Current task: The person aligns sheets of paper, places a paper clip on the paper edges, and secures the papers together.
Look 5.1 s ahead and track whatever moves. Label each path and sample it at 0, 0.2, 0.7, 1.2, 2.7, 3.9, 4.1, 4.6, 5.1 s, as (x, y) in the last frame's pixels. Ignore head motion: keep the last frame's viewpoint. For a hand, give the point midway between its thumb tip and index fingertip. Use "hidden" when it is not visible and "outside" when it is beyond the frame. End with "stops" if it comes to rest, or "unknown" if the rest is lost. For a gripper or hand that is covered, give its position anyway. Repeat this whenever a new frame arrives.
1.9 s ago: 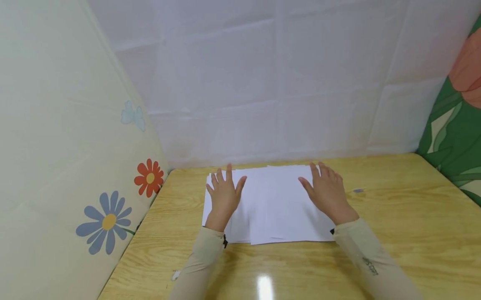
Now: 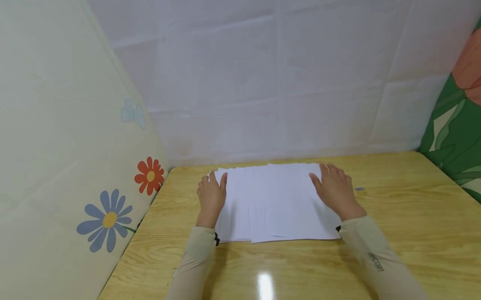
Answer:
left hand: (220, 174) (219, 174) (215, 179) (214, 184) (211, 193) (207, 198) stops
right hand: (321, 170) (322, 170) (325, 172) (326, 174) (330, 186) (337, 195) (337, 195) (339, 197) (342, 194)

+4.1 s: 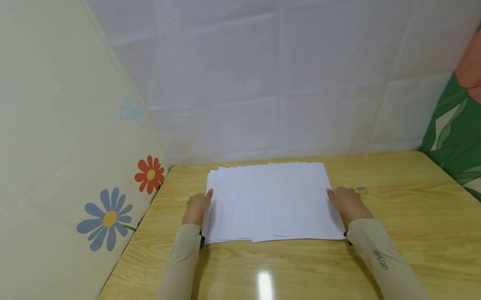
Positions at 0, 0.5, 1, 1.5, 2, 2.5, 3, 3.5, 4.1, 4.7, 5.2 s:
left hand: (206, 196) (205, 196) (205, 195) (207, 193) (210, 190) (211, 191) (213, 189) (217, 188) (224, 187) (228, 187) (231, 186)
right hand: (338, 194) (340, 196) (343, 194) (341, 196) (339, 195) (336, 195) (332, 195) (329, 195) (328, 195) (326, 194) (322, 195)

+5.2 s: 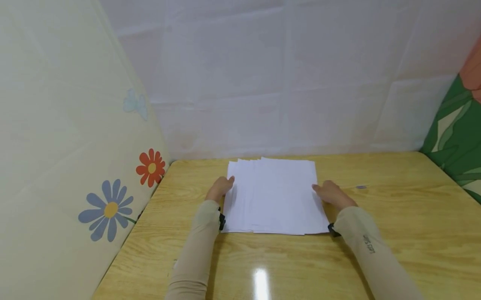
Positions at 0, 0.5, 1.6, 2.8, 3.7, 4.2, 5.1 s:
left hand: (232, 181) (234, 180) (242, 180) (247, 180) stops
right hand: (322, 192) (318, 193) (313, 191) (308, 193) stops

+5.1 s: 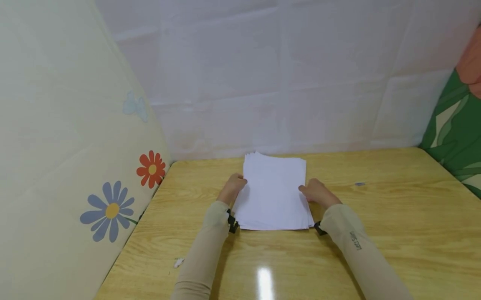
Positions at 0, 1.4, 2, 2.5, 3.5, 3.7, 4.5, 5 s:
stack of white paper sheets: (274, 192) (277, 182) (280, 164) (281, 150) (281, 152) (281, 153) (280, 157) (281, 157)
left hand: (246, 180) (247, 178) (247, 169) (247, 162) (251, 161) (251, 164) (254, 165) (252, 162)
right hand: (307, 193) (311, 189) (316, 162) (322, 152) (320, 158) (319, 160) (317, 162) (315, 163)

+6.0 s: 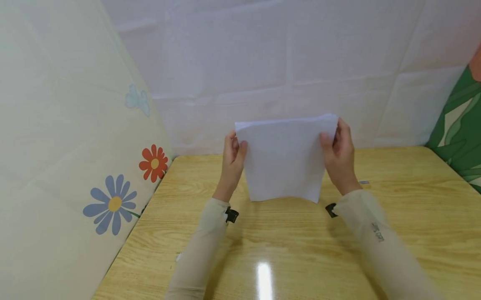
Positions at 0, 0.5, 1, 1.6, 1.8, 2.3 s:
stack of white paper sheets: (285, 159) (285, 160) (285, 158) (287, 157) (286, 160) (288, 171)
left hand: (245, 136) (245, 126) (252, 137) (253, 141) stops
right hand: (329, 126) (330, 118) (319, 134) (321, 135) (320, 135) (321, 140)

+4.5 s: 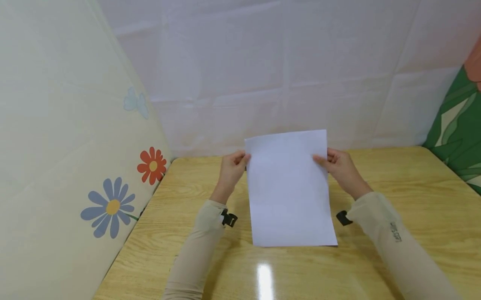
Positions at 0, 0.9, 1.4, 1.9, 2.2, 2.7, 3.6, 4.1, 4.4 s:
right hand: (317, 155) (328, 156) (337, 156) (345, 157) (349, 157) (354, 159) (361, 163) (363, 167) (363, 172)

